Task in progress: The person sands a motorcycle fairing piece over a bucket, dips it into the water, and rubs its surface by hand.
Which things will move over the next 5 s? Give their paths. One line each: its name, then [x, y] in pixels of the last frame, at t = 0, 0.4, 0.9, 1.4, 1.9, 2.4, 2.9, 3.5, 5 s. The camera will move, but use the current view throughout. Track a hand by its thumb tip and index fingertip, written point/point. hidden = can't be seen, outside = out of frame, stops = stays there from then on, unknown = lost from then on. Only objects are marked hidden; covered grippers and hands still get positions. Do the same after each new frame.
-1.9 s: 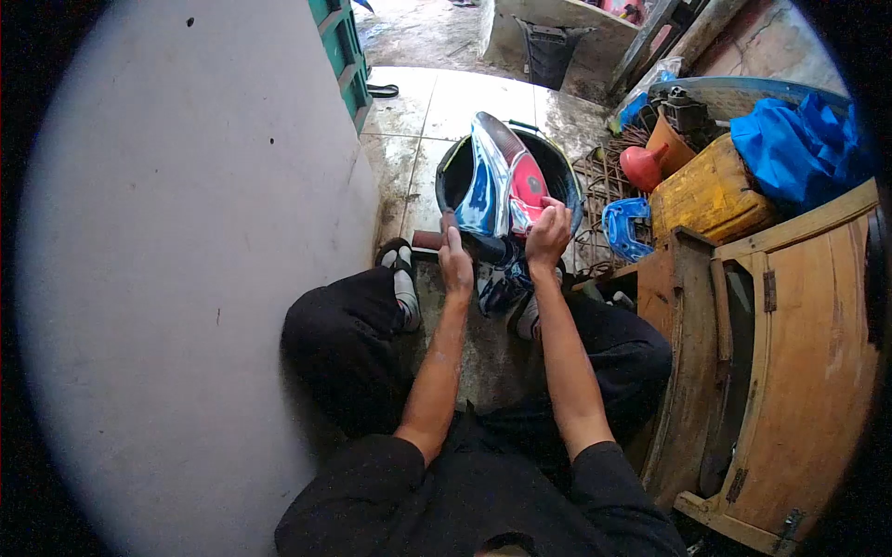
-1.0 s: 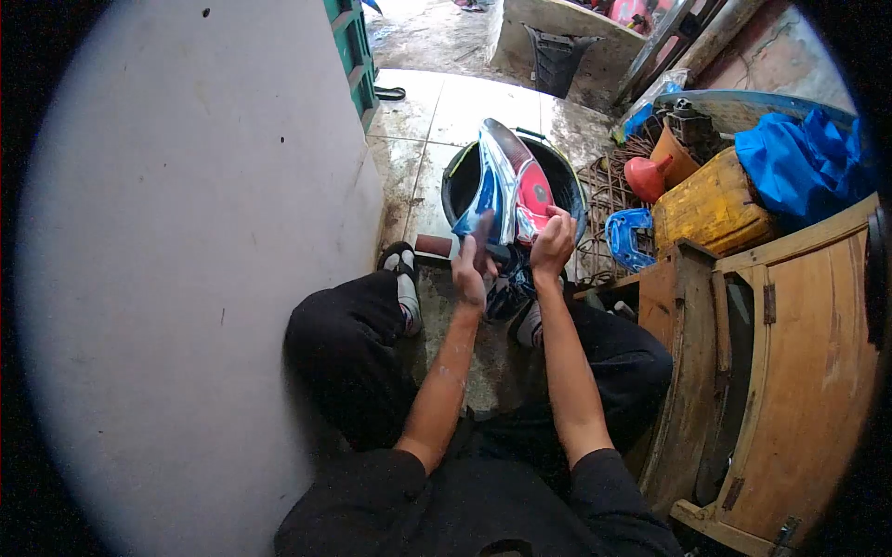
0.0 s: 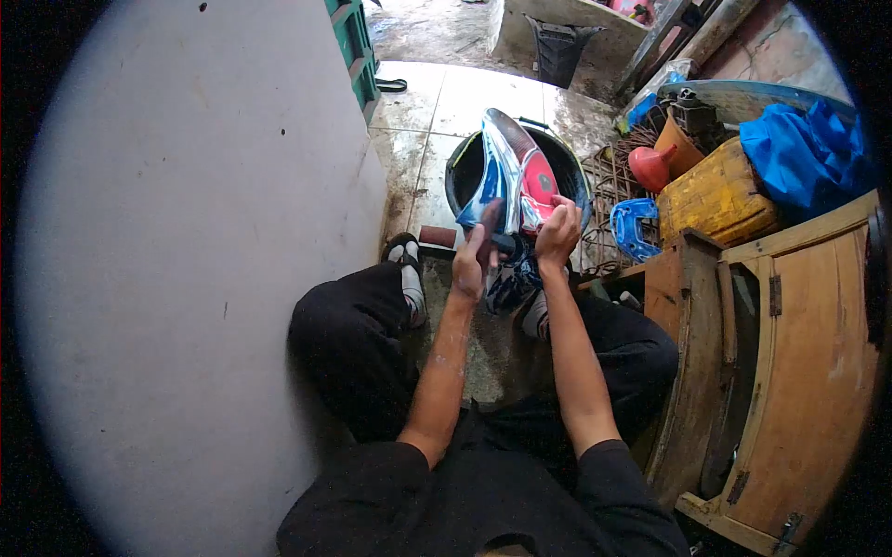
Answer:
small reddish-brown sandpaper piece: [491, 214] [504, 214] [478, 213] [486, 215] [494, 218] [491, 215] [508, 217] [467, 215] [481, 213]
left hand: [474, 224]/[493, 212] [482, 221]/[501, 221] [479, 221]/[482, 208] [491, 223]/[491, 206] [494, 230]/[498, 212] [494, 228]/[493, 207] [505, 228]/[512, 213] [474, 222]/[468, 206] [492, 232]/[483, 206]

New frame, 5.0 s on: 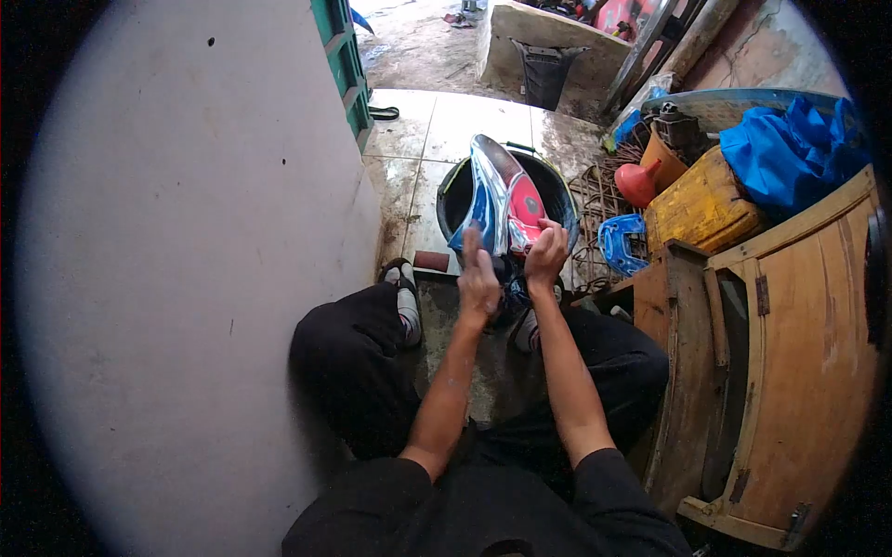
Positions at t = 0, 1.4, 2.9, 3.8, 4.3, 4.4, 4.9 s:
small reddish-brown sandpaper piece: [471, 237] [449, 233] [464, 246] [450, 239] [445, 241] [446, 244] [463, 236]
left hand: [482, 255]/[473, 230] [457, 243]/[450, 225] [471, 255]/[460, 238] [459, 247]/[457, 253] [448, 241]/[450, 249] [452, 245]/[455, 252] [467, 245]/[467, 232]

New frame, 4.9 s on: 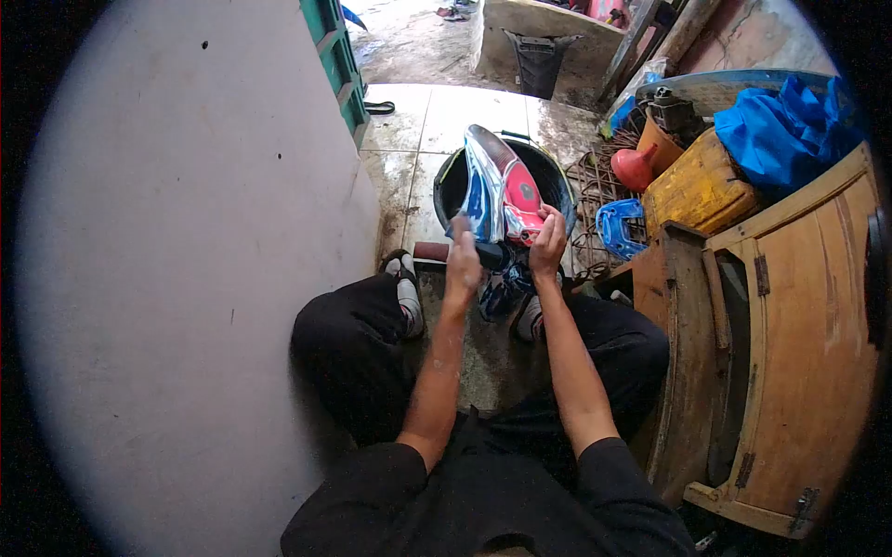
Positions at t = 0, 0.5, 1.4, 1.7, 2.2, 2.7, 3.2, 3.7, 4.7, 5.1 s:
small reddish-brown sandpaper piece: [460, 224] [484, 222] [491, 223] [465, 220] [490, 220] [494, 219] [478, 223] [456, 222] stops
left hand: [464, 232]/[463, 220] [476, 236]/[479, 218] [493, 242]/[493, 221] [472, 231]/[468, 212] [487, 235]/[484, 216] [493, 239]/[495, 220] [481, 237]/[481, 216] [461, 229]/[461, 213] [469, 225]/[466, 210] [459, 223]/[456, 211]

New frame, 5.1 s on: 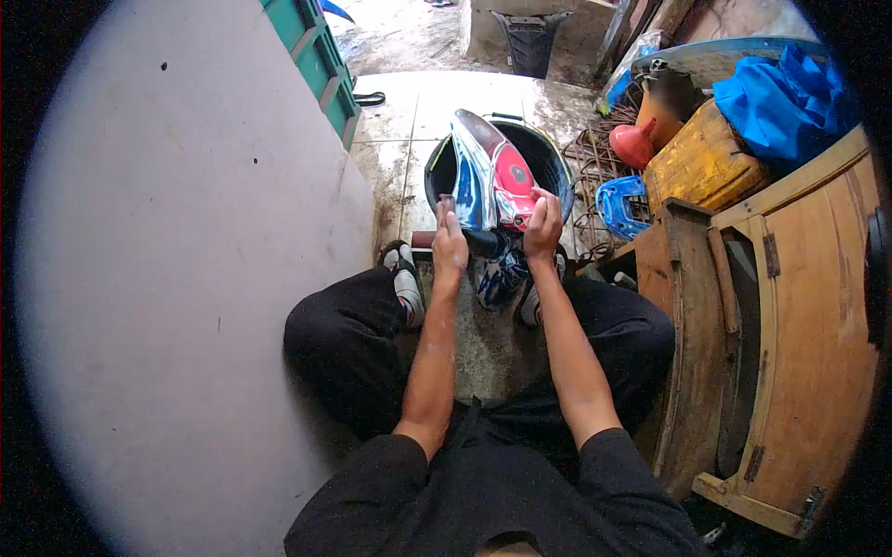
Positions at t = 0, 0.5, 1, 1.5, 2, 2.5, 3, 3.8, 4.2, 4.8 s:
small reddish-brown sandpaper piece: [446, 203] [464, 204] [489, 204] [480, 207] [464, 206] [450, 201] [451, 202] [444, 205] [446, 205] [464, 202]
left hand: [450, 211]/[447, 199] [467, 215]/[466, 200] [493, 219]/[487, 201] [483, 222]/[480, 205] [466, 216]/[463, 201] [455, 208]/[451, 198] [460, 211]/[455, 194] [449, 212]/[446, 200] [449, 215]/[448, 203] [458, 216]/[465, 195]

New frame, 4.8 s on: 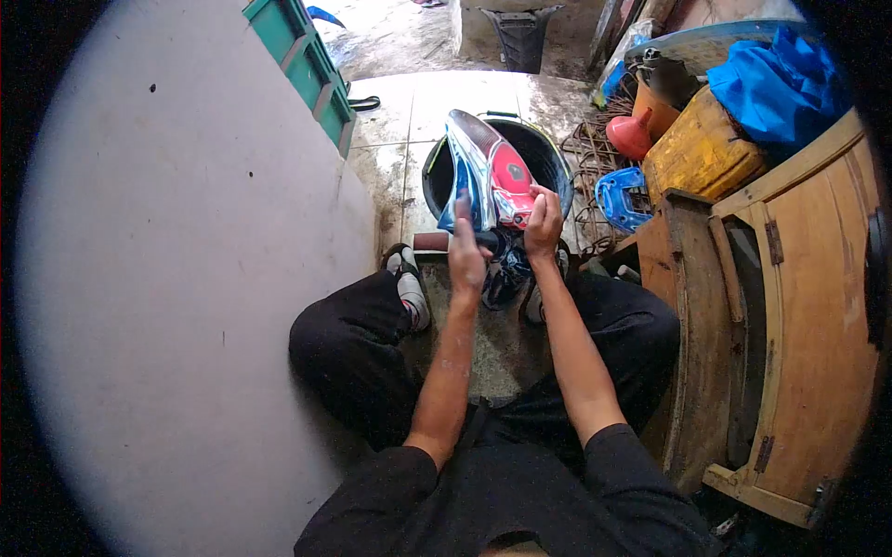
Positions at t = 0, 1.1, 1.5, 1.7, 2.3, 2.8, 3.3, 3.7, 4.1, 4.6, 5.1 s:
blue and red motorcycle fairing: [491, 192] [489, 191] [488, 192] [490, 191] [488, 192] [489, 192] [491, 194] [496, 193] [515, 196] [554, 208] [536, 205]
small reddish-brown sandpaper piece: [461, 203] [444, 205] [444, 201] [478, 201] [442, 206] [446, 209] [439, 212] [440, 213] [445, 215] [474, 224] [465, 188]
left hand: [456, 217]/[462, 196] [460, 213]/[456, 214] [450, 206]/[446, 201] [484, 214]/[471, 201] [447, 207]/[450, 216] [452, 215]/[449, 219] [445, 217]/[440, 209] [445, 217]/[442, 208] [451, 213]/[452, 207] [479, 215]/[484, 214] [466, 182]/[471, 191]
right hand: [544, 194]/[534, 188] [544, 195]/[534, 188] [544, 195]/[533, 189] [544, 195]/[533, 189] [544, 195]/[533, 189] [546, 195]/[535, 188] [562, 204]/[560, 194] [535, 271]/[514, 268] [560, 276]/[546, 272] [624, 264]/[607, 258] [594, 234]/[583, 225]

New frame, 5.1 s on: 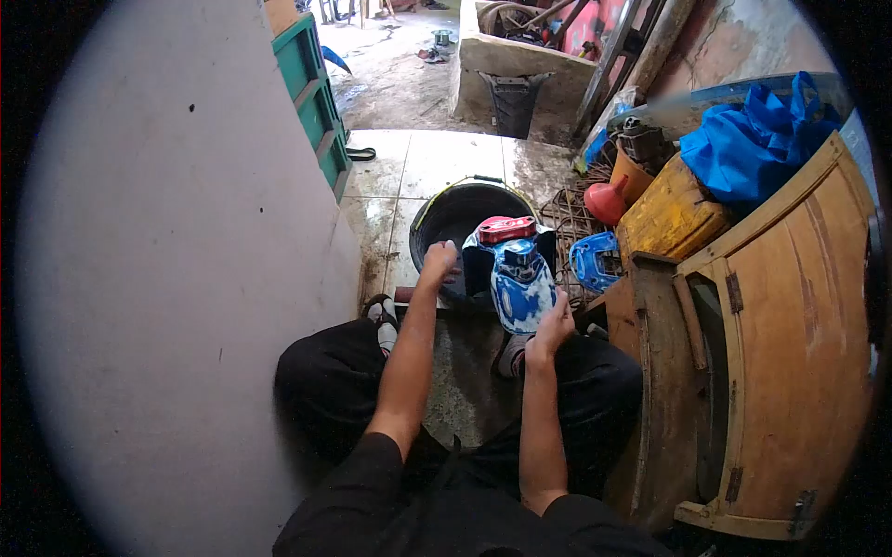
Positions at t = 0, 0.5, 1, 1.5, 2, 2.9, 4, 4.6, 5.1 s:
small reddish-brown sandpaper piece: [449, 246] hidden hidden hidden hidden hidden hidden [462, 224] [462, 228]
left hand: [451, 241]/[454, 250] [463, 245]/[457, 246] [472, 253]/[471, 262] [461, 233]/[467, 231] [469, 238]/[477, 243] [478, 232]/[487, 221] [472, 241]/[481, 244] [449, 217]/[464, 217] [456, 231]/[461, 226]

